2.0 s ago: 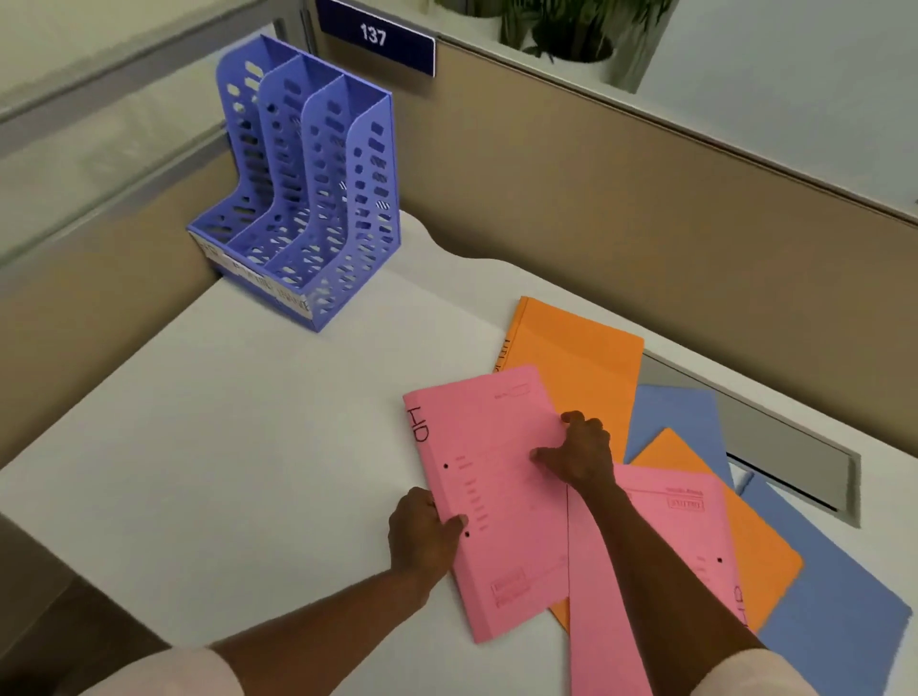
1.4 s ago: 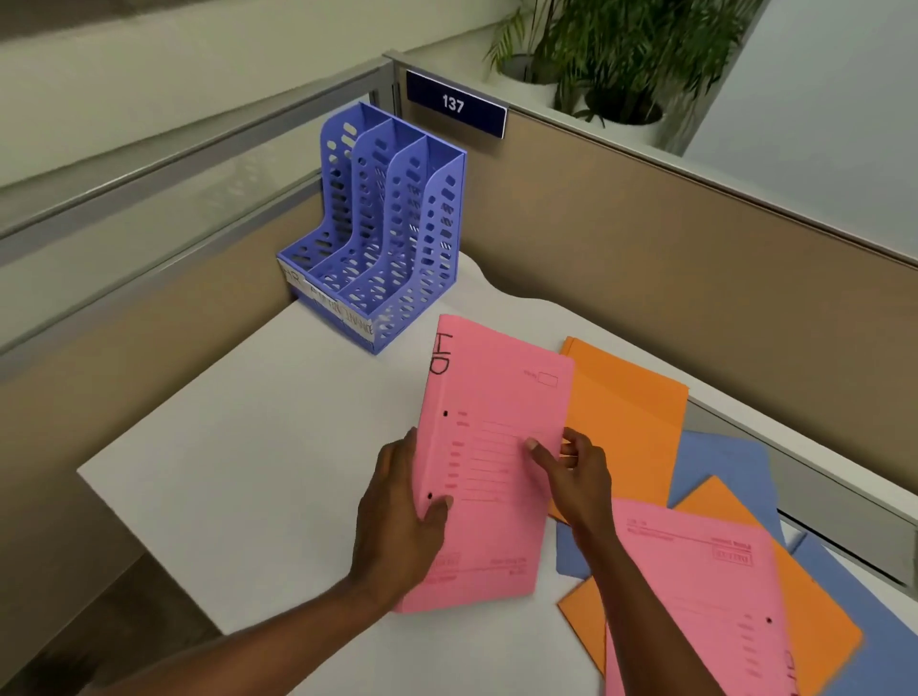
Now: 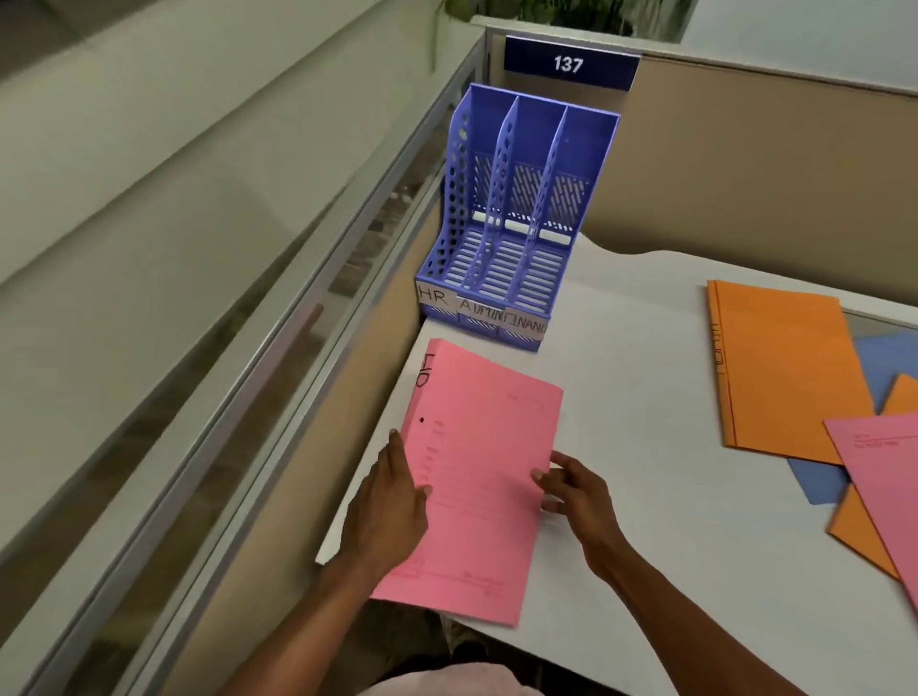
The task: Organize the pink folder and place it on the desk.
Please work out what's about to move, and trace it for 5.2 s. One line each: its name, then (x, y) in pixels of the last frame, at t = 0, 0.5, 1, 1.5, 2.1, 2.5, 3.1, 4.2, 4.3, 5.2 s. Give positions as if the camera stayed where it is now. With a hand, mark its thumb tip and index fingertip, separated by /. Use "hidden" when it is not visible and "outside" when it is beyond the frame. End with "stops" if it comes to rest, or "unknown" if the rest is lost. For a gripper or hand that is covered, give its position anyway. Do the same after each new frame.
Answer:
pink HR folder: (470, 476) (446, 478) (437, 483) (374, 463) stops
pink HR folder: (889, 488) (889, 488) (889, 488) (889, 488) (889, 488) (911, 530) outside outside outside (902, 528)
left hand: (425, 486)/(389, 427) (408, 476)/(385, 448) (407, 487)/(383, 445) (559, 505)/(553, 456) (787, 542)/(778, 492) (877, 476)/(846, 421) (887, 483)/(845, 425) outside outside outside
right hand: (530, 475)/(537, 452) (489, 487)/(515, 459) (504, 501)/(534, 473) (679, 590)/(696, 574) outside outside outside outside outside outside/(893, 507)

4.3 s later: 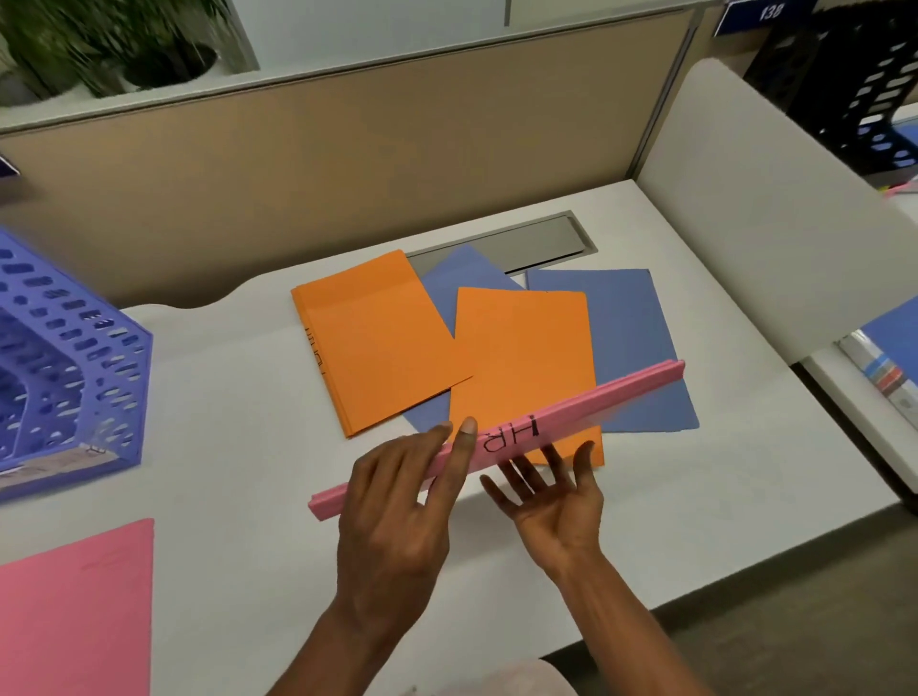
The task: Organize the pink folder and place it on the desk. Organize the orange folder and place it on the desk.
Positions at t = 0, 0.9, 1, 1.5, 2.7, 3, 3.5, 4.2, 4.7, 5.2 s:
pink HR folder: (505, 439) (405, 458) (362, 460) (89, 588) (43, 685) stops
orange ADMIN folder: (524, 362) (524, 362) (524, 362) (524, 362) (524, 362) (524, 362) (524, 362) (524, 362) (527, 374) (536, 381)
left hand: (423, 480)/(445, 428) (284, 560)/(298, 501) (252, 576)/(247, 516) outside outside outside (79, 686)/(33, 657) (377, 554)/(367, 538) (486, 448)/(445, 413) (517, 425)/(474, 405)
right hand: (572, 439)/(531, 435) (447, 432)/(421, 432) (419, 435)/(403, 434) (187, 565)/(187, 541) outside/(143, 602) outside/(128, 618) (176, 638)/(206, 608) (487, 536)/(479, 528) (592, 442)/(617, 432) (608, 452)/(614, 438)

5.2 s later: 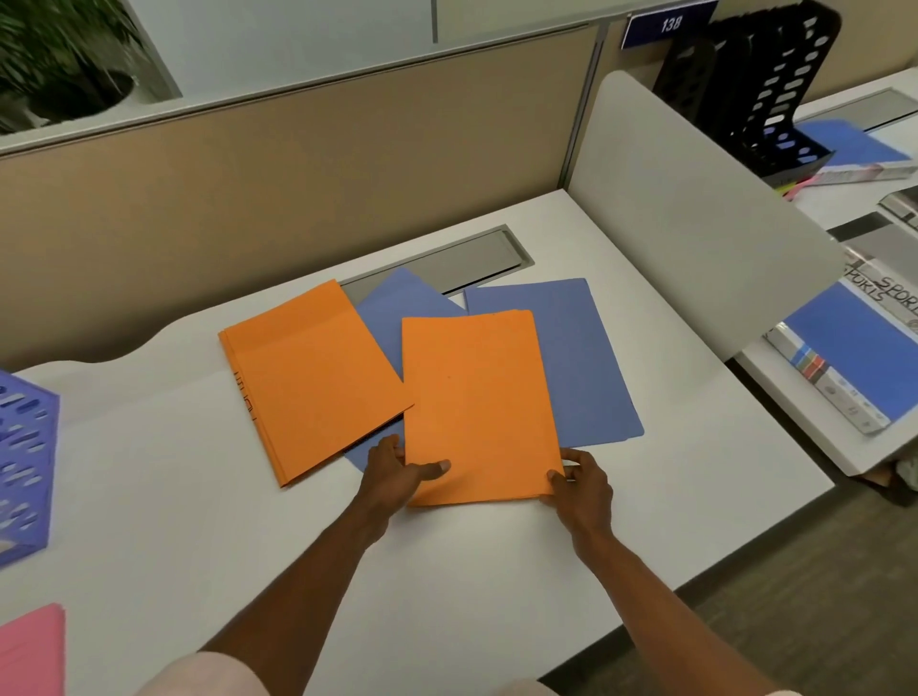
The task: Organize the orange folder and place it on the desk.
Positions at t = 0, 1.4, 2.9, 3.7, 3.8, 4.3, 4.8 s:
orange ADMIN folder: (478, 406) (379, 575) (211, 670) outside outside (180, 648) (180, 648)
left hand: (454, 462)/(412, 442) (223, 614)/(251, 584) outside outside outside outside (284, 628)/(278, 621)
right hand: (554, 474)/(559, 457) (475, 482)/(470, 468) (243, 614)/(277, 545) (220, 656)/(262, 619) (222, 661)/(268, 625) (267, 645)/(287, 617) (430, 560)/(430, 554)

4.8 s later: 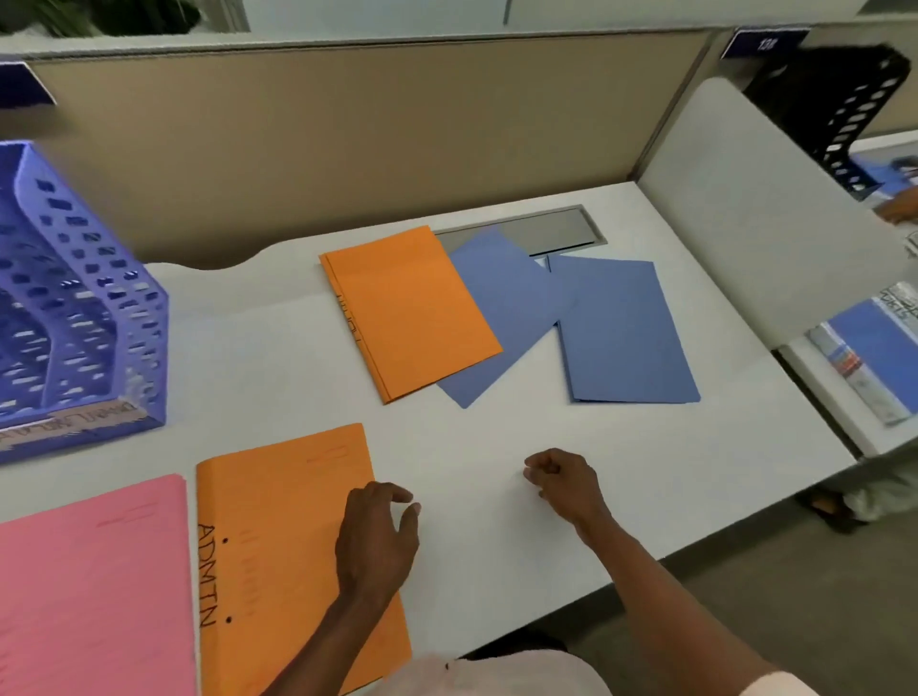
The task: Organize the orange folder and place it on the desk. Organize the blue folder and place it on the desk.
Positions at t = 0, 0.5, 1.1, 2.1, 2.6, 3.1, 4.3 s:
blue FINANCE folder: (621, 329) (607, 334) (616, 353) (665, 424) (533, 399) (408, 555) (435, 548)
left hand: (412, 507)/(409, 499) (584, 390)/(559, 381) (603, 385)/(581, 377) (573, 455)/(577, 423) (432, 442)/(439, 488) (260, 524)/(290, 509) (377, 572)/(340, 499)
right hand: (526, 474)/(525, 469) (669, 389)/(691, 382) (671, 405)/(695, 400) (704, 509)/(712, 494) (581, 507)/(589, 493) (489, 478)/(481, 462) (501, 482)/(493, 464)

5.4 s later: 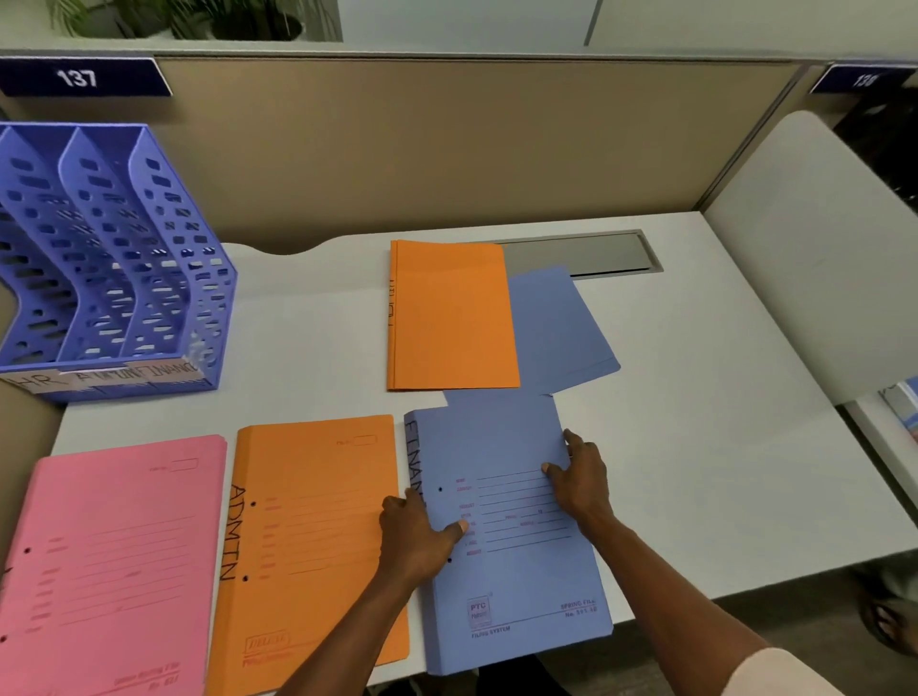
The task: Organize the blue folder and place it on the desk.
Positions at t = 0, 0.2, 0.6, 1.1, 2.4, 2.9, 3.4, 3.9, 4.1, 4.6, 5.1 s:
orange ADMIN folder: (452, 313) (452, 313) (452, 313) (452, 313) (445, 312) (441, 500) (402, 516) (394, 521) (399, 503) (418, 504) (348, 548)
blue FINANCE folder: (505, 528) (499, 526) (501, 521) (495, 492) stops
left hand: (471, 520)/(436, 492) (467, 515)/(431, 485) (455, 497)/(423, 475) (412, 389)/(388, 385) (356, 381)/(368, 378) (320, 478)/(322, 443) (280, 499)/(288, 450) (282, 603)/(290, 484) (268, 597)/(279, 514) (314, 604)/(304, 555) (257, 659)/(220, 607)
right hand: (547, 465)/(569, 436) (540, 468)/(561, 439) (540, 456)/(559, 434) (539, 377)/(551, 360) (513, 385)/(521, 373) (530, 423)/(525, 409) (482, 489)/(494, 428) (469, 502)/(486, 462) (482, 488)/(488, 454) (468, 498)/(473, 459) (387, 521)/(403, 477)

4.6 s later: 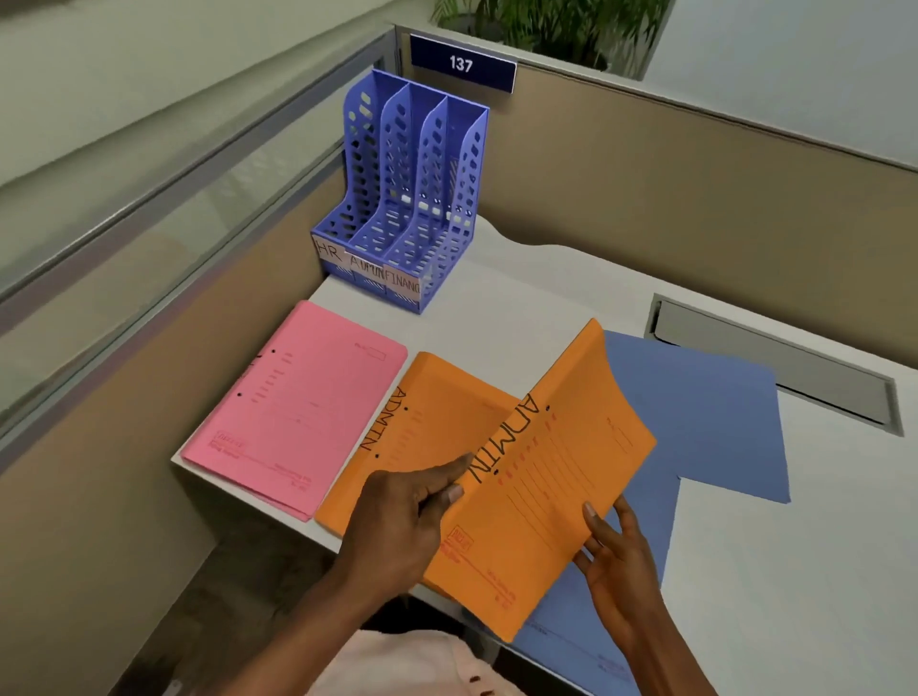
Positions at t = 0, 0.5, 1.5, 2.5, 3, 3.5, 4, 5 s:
orange ADMIN folder: (542, 481) (462, 482) (440, 475) (422, 446) stops
blue FINANCE folder: (700, 413) (700, 413) (700, 413) (672, 410) (663, 417) (695, 385) (716, 367) (668, 403)
left hand: (454, 489)/(467, 450) (374, 508)/(371, 457) (360, 486)/(352, 459) (601, 369)/(594, 347) (648, 359)/(640, 333) (692, 319)/(694, 300) (693, 270)/(721, 267) (649, 388)/(641, 351)
right hand: (584, 506)/(600, 480) (506, 480)/(531, 457) (469, 500)/(485, 487) (702, 472)/(733, 465) (686, 475)/(720, 472) (746, 445)/(760, 447) (859, 473)/(784, 449) (714, 493)/(721, 483)

